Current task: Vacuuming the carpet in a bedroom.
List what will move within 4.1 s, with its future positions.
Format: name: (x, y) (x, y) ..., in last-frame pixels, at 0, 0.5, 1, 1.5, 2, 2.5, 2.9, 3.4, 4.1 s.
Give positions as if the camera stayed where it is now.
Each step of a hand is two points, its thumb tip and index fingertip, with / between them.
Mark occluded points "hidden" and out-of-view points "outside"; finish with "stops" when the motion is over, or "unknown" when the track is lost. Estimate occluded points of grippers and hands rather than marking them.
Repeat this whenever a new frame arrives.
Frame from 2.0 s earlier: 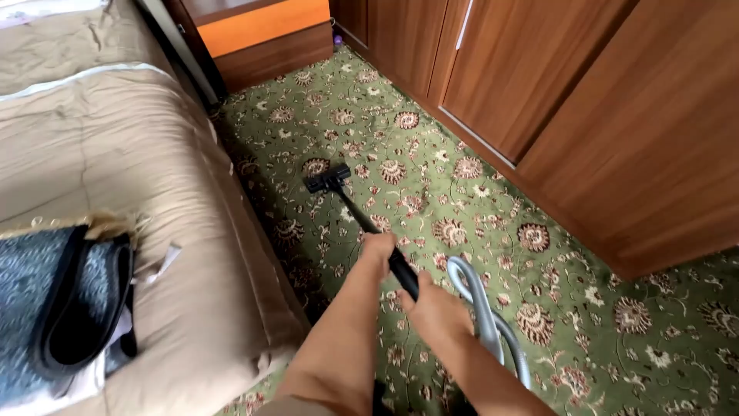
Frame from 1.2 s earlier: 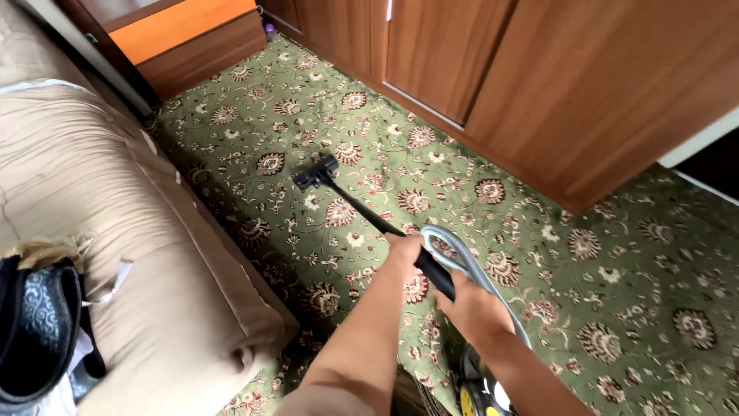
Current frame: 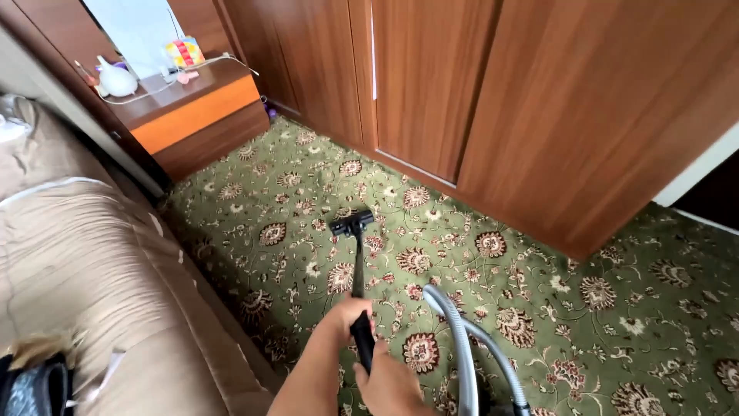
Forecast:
vacuum cleaner with black wand and grey hose: (359, 283) (362, 216) (385, 230) (454, 312) (437, 333) (410, 241) (427, 226) (480, 266) (516, 402)
left hand: (372, 312)/(361, 296) (383, 241)/(376, 232) (420, 256)/(404, 250) (506, 364)/(471, 335) (448, 362)/(445, 357) (417, 263)/(417, 263) (439, 259)/(434, 247) (507, 307)/(502, 297) outside
right hand: (359, 367)/(385, 343) (377, 271)/(394, 267) (418, 297)/(438, 290) outside outside (400, 302)/(419, 300) (428, 293)/(445, 293) (498, 359)/(523, 358) outside

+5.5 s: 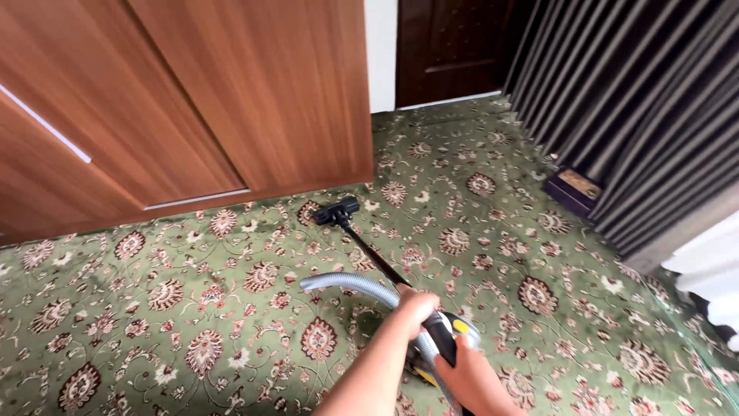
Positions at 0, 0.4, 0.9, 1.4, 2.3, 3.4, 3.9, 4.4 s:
vacuum cleaner with black wand and grey hose: (390, 273) (427, 318) (387, 268) (381, 224) (304, 298) (241, 351) (373, 375) (396, 401)
left hand: (434, 304)/(396, 287) (473, 355)/(433, 326) (410, 291)/(403, 282) (410, 244)/(406, 241) (350, 299)/(323, 296) (283, 341)/(268, 349) (397, 346)/(381, 358) (451, 393)/(414, 408)
right hand: (438, 357)/(457, 351) outside (402, 340)/(420, 337) (398, 271)/(410, 276) (390, 361)/(395, 337) (335, 378)/(332, 356) (493, 383)/(484, 366) (506, 414)/(477, 377)

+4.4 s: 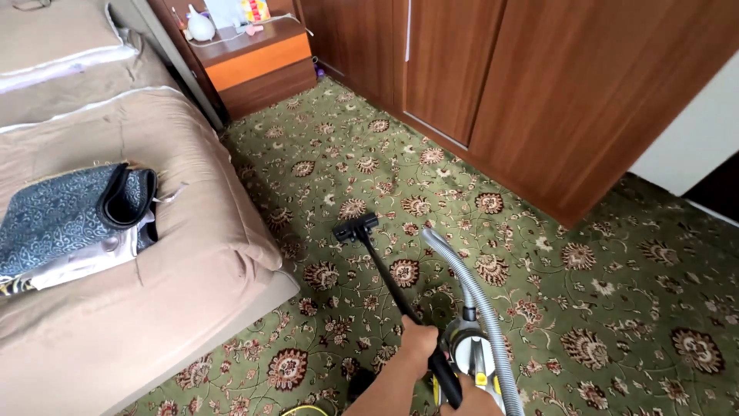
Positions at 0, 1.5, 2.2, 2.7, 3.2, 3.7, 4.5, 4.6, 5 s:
vacuum cleaner with black wand and grey hose: (400, 299) (323, 142) (335, 188) (359, 266) (348, 277) (323, 216) (299, 144) (296, 148) (306, 196)
left hand: (431, 333)/(404, 316) (348, 157)/(344, 162) (355, 204)/(345, 205) (395, 278)/(379, 277) (377, 297)/(363, 291) (345, 232)/(336, 232) (319, 161)/(312, 163) (314, 163)/(309, 166) (327, 205)/(318, 212)
right hand: (449, 403)/(460, 369) (341, 168)/(350, 164) (358, 234)/(366, 227) (413, 342)/(425, 333) (386, 363)/(398, 345) (345, 273)/(359, 261) (316, 176)/(326, 170) (316, 181)/(325, 175) (340, 245)/(346, 235)

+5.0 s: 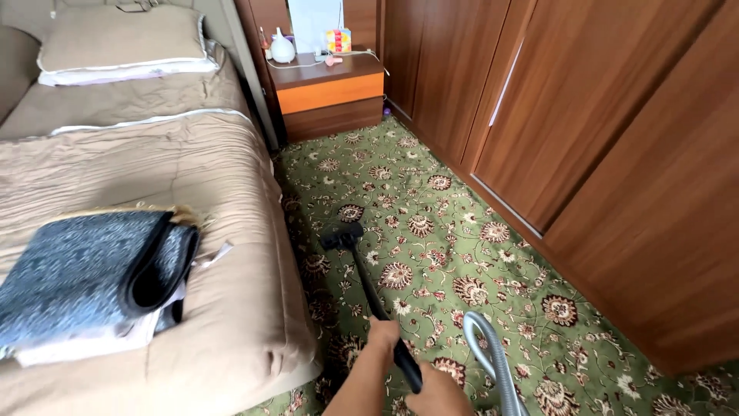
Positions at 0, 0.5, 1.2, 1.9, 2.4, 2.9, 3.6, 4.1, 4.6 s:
vacuum cleaner with black wand and grey hose: (374, 303) outside outside (344, 286) (360, 277) (457, 375) outside (462, 389) (463, 276)
left hand: (396, 317)/(381, 317) outside outside (364, 306)/(355, 301) (388, 299)/(364, 291) outside/(468, 386) outside outside/(476, 415) (484, 315)/(467, 296)
right hand: (414, 397)/(421, 376) outside outside (377, 366)/(387, 350) (410, 348)/(416, 332) outside outside outside (477, 362)/(492, 357)

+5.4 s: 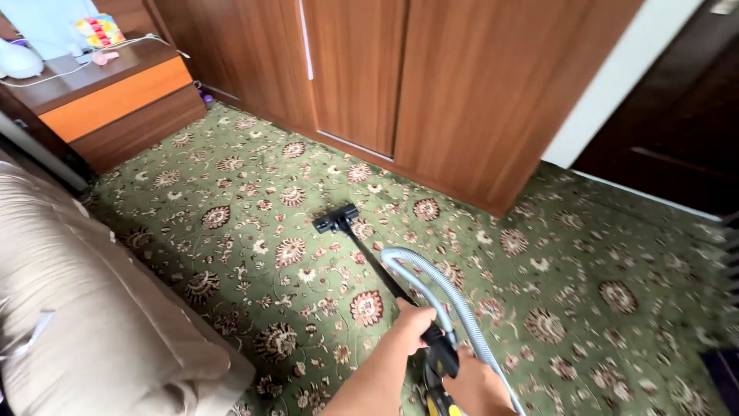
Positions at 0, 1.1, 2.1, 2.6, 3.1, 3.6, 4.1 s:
vacuum cleaner with black wand and grey hose: (393, 285) (406, 330) (424, 243) (510, 344) (523, 414) (511, 317) (524, 303)
left hand: (433, 317)/(402, 299) (431, 362)/(415, 337) (451, 272)/(428, 259) (549, 402)/(512, 363) outside (520, 360)/(511, 337) (552, 352)/(533, 336)
right hand: (450, 381)/(460, 364) outside (454, 323)/(466, 312) outside unknown

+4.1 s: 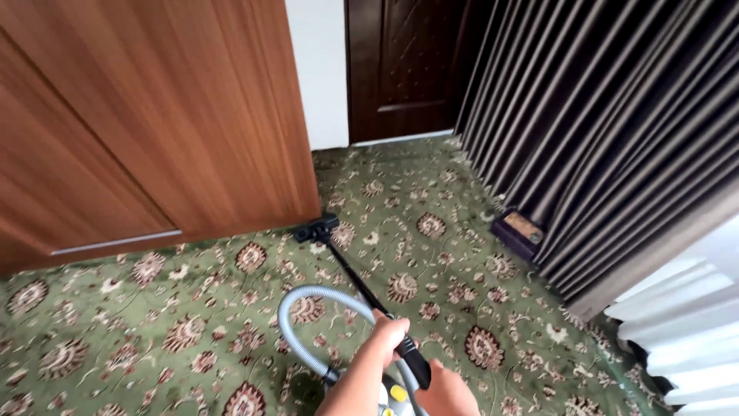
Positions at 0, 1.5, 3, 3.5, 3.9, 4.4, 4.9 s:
vacuum cleaner with black wand and grey hose: (369, 297) (398, 277) (402, 200) (372, 163) (367, 157) (388, 173) (413, 197)
left hand: (410, 322)/(394, 314) (439, 306)/(404, 287) (432, 214)/(405, 210) (389, 178)/(366, 173) (384, 169)/(370, 167) (408, 193)/(398, 189) (439, 213)/(410, 211)
right hand: (422, 388)/(432, 371) (441, 369)/(454, 356) (431, 263)/(435, 254) (382, 214)/(387, 212) (373, 207)/(379, 206) (421, 220)/(419, 215) (463, 245)/(458, 242)

